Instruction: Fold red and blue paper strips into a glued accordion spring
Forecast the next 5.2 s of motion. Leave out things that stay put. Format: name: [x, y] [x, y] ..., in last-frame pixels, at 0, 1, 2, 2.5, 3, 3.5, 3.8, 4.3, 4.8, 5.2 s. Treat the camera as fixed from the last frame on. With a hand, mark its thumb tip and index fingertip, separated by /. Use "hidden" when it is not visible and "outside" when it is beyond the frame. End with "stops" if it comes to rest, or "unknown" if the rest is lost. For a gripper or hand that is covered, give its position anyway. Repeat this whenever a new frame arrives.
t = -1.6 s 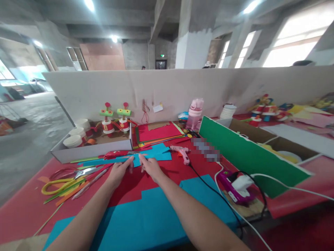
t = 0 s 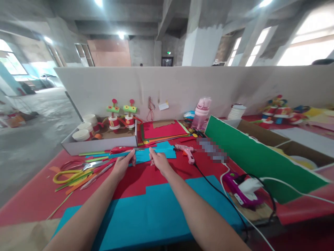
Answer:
long blue paper strip: hidden [146, 167] [168, 190] [173, 192] [176, 195] [174, 183] [166, 185] [168, 194] [167, 192] [174, 192]
long red paper strip: hidden hidden hidden hidden [144, 114] [129, 177] [126, 184] [137, 188] [136, 188] [132, 192]
left hand: [135, 150]/[135, 161] [127, 148]/[132, 156] [146, 154]/[146, 161] [148, 145]/[150, 143] [141, 97]/[142, 97] [149, 145]/[147, 149] [145, 149]/[146, 153] [151, 154]/[150, 160] [154, 158]/[153, 163] [151, 156]/[149, 158]
right hand: [149, 147]/[150, 160] [152, 151]/[158, 157] [157, 145]/[154, 150] [153, 146]/[152, 154] [153, 147]/[151, 155] [155, 146]/[152, 152] [154, 147]/[153, 152] [148, 151]/[150, 155] [152, 150]/[154, 152] [149, 153]/[151, 155]

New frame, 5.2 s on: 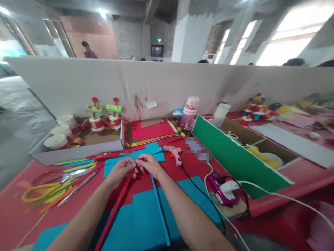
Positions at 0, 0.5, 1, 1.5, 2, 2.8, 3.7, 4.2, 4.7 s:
long red paper strip: [116, 206] [114, 211] [113, 209] [112, 207] [107, 209] [116, 212] [116, 214] stops
pink hot glue gun: [174, 151] [174, 151] [173, 152] [177, 141] [171, 141] [156, 154] [148, 159] stops
left hand: [137, 164]/[134, 166] [134, 161]/[130, 163] [131, 160]/[129, 161] [134, 162]/[132, 165] [132, 164]/[131, 167] [134, 161]/[133, 165] stops
right hand: [135, 160]/[138, 161] [134, 162]/[139, 163] [174, 158]/[177, 154] [179, 149]/[182, 145] [169, 152]/[171, 148] [153, 160]/[153, 159] [147, 166]/[147, 162] [147, 166]/[146, 160] [147, 166]/[147, 157]

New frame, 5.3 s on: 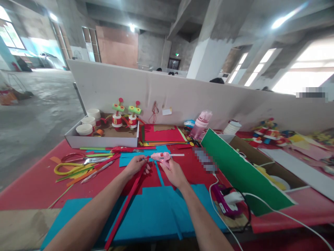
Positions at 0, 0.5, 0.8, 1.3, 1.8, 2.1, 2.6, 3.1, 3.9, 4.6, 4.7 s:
long blue paper strip: [167, 197] [167, 197] [167, 197] [167, 197] [167, 197] [167, 197] [167, 197] [169, 192] [171, 191] stops
long red paper strip: [127, 201] [127, 201] [123, 199] [122, 197] [122, 197] [122, 197] [121, 197] [123, 193] [126, 194] stops
pink hot glue gun: [162, 157] [162, 157] [167, 155] [182, 151] [182, 152] [181, 152] [178, 151] [182, 154] stops
right hand: [161, 163]/[161, 156] [162, 163]/[162, 156] [165, 161]/[165, 160] [179, 154]/[178, 159] unknown

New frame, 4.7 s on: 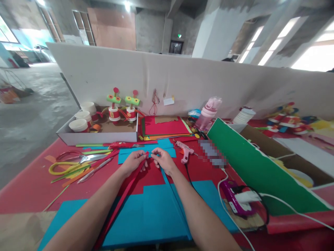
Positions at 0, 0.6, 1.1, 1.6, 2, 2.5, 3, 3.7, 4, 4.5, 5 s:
long blue paper strip: [173, 195] [172, 191] [172, 192] [172, 193] [172, 193] [172, 193] [171, 191] [139, 132] [146, 137] [146, 138] [142, 139]
long red paper strip: [122, 197] [122, 200] [123, 201] [124, 202] [124, 203] [127, 205] [128, 205] [164, 144] [170, 147] [172, 147] [164, 148]
left hand: [149, 154]/[147, 158] [151, 156]/[148, 159] [151, 156]/[148, 159] [152, 156]/[149, 160] [152, 156]/[148, 160] [151, 156]/[149, 160] [147, 156]/[144, 159] [138, 147]/[138, 147] [148, 152]/[146, 153] stops
right hand: [150, 154]/[153, 154] [150, 154]/[154, 155] [150, 154]/[151, 155] [149, 154]/[152, 155] [149, 154]/[152, 155] [150, 153]/[152, 155] [148, 157]/[150, 160] [146, 154]/[144, 150] [150, 149]/[149, 154] stops

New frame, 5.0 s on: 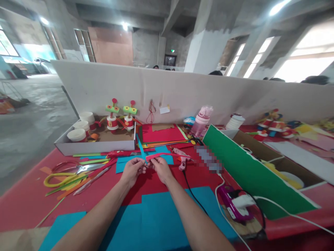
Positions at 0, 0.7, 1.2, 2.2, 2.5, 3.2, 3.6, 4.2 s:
long blue paper strip: [140, 146] [144, 146] [146, 147] [147, 148] [147, 148] [148, 147] [146, 146] [150, 146]
long red paper strip: [162, 155] [123, 178] [118, 177] [114, 163] [121, 158] [115, 163] [116, 162] [140, 155]

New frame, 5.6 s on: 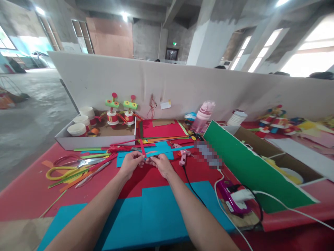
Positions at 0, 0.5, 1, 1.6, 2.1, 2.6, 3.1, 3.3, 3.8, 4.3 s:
long blue paper strip: [171, 151] [174, 167] [128, 190] [107, 156] [108, 158] [108, 157] [127, 139] [130, 136] [131, 136] [133, 137]
long red paper strip: [142, 148] [144, 150] [151, 146] [151, 148] [151, 148] [151, 148] [154, 149] [156, 150] [158, 148] [168, 154]
right hand: [148, 156]/[148, 157] [146, 155]/[147, 157] [151, 152]/[151, 154] [149, 154]/[150, 156] [150, 154]/[151, 155] [149, 157]/[149, 156] [148, 155]/[150, 157] [152, 151]/[152, 152] [155, 154]/[153, 146] [147, 155]/[148, 157]

